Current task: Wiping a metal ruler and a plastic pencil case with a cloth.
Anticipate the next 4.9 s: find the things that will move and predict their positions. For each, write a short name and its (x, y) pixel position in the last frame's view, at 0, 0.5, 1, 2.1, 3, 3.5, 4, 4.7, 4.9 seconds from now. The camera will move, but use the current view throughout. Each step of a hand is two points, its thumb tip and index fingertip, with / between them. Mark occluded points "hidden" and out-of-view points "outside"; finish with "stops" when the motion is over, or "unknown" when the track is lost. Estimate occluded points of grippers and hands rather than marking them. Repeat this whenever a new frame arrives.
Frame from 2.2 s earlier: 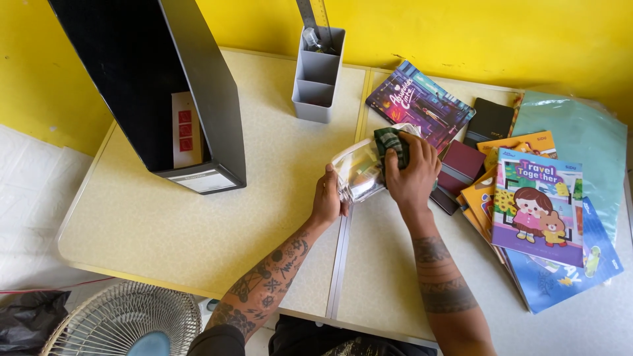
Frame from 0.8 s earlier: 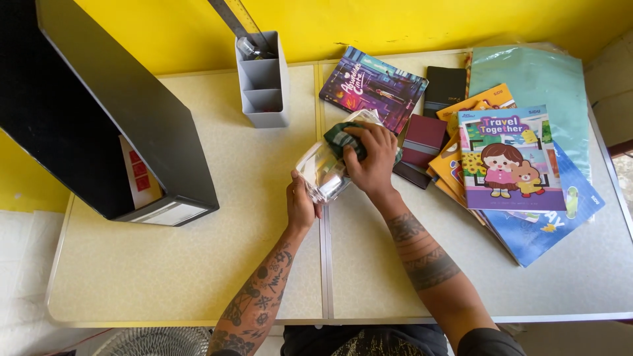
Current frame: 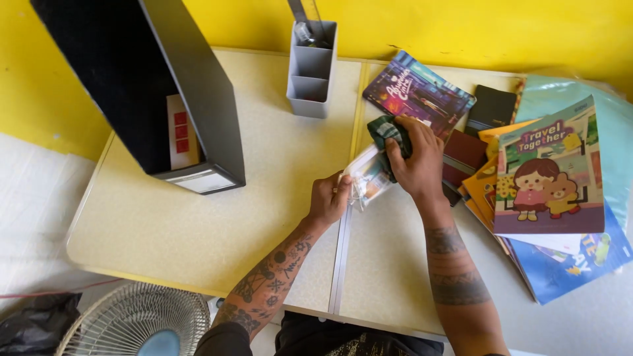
dark green patterned cloth: (392, 140) (387, 153) (362, 171) (410, 139) (415, 146) (411, 147) (367, 165) (364, 165) (369, 165)
left hand: (345, 176)/(350, 181) (359, 190)/(357, 171) (355, 191)/(343, 178) (365, 190)/(354, 158) (362, 185)/(350, 151) (352, 177)/(341, 148) (353, 185)/(341, 154) (358, 204)/(344, 162) (361, 206)/(347, 164)
right hand: (389, 142)/(396, 120) (387, 146)/(388, 136) (363, 166)/(368, 149) (413, 134)/(416, 126) (418, 138)/(422, 131) (414, 139)/(422, 128) (371, 157)/(378, 142) (351, 165)/(362, 145) (364, 156)/(375, 146)

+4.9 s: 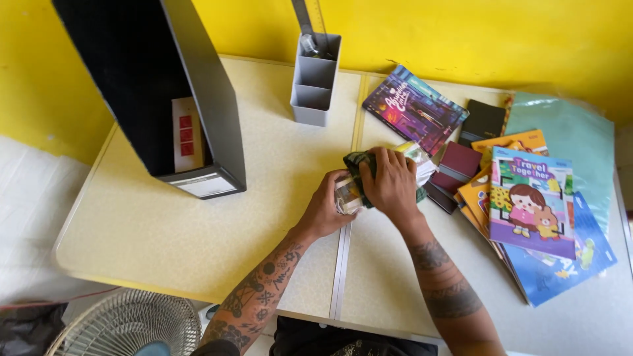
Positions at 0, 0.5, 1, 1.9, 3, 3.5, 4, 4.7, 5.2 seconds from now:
dark green patterned cloth: (368, 171) (366, 171) (376, 158) (377, 160) (369, 168) (371, 164) (379, 154) (385, 158) (358, 169)
right hand: (363, 163)/(373, 153) (352, 175)/(374, 151) (362, 155)/(379, 146) (368, 157)/(382, 145) (364, 171)/(378, 150) (362, 163)/(374, 147) (374, 152)/(389, 142) (382, 163)/(392, 144) (355, 172)/(365, 153)

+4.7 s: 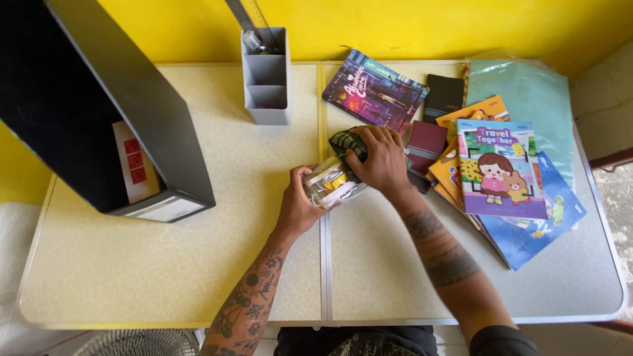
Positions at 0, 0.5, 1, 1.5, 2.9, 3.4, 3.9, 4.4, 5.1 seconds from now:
dark green patterned cloth: (351, 147) (327, 162) (335, 153) (354, 145) (327, 160) (339, 148) (348, 144) (322, 162) (337, 156)
right hand: (349, 152)/(356, 131) (324, 166)/(331, 146) (328, 152)/(338, 136) (352, 147)/(358, 127) (324, 166)/(330, 144) (335, 148)/(344, 131) (345, 142)/(352, 124) (319, 164)/(324, 143) (333, 162)/(343, 140)

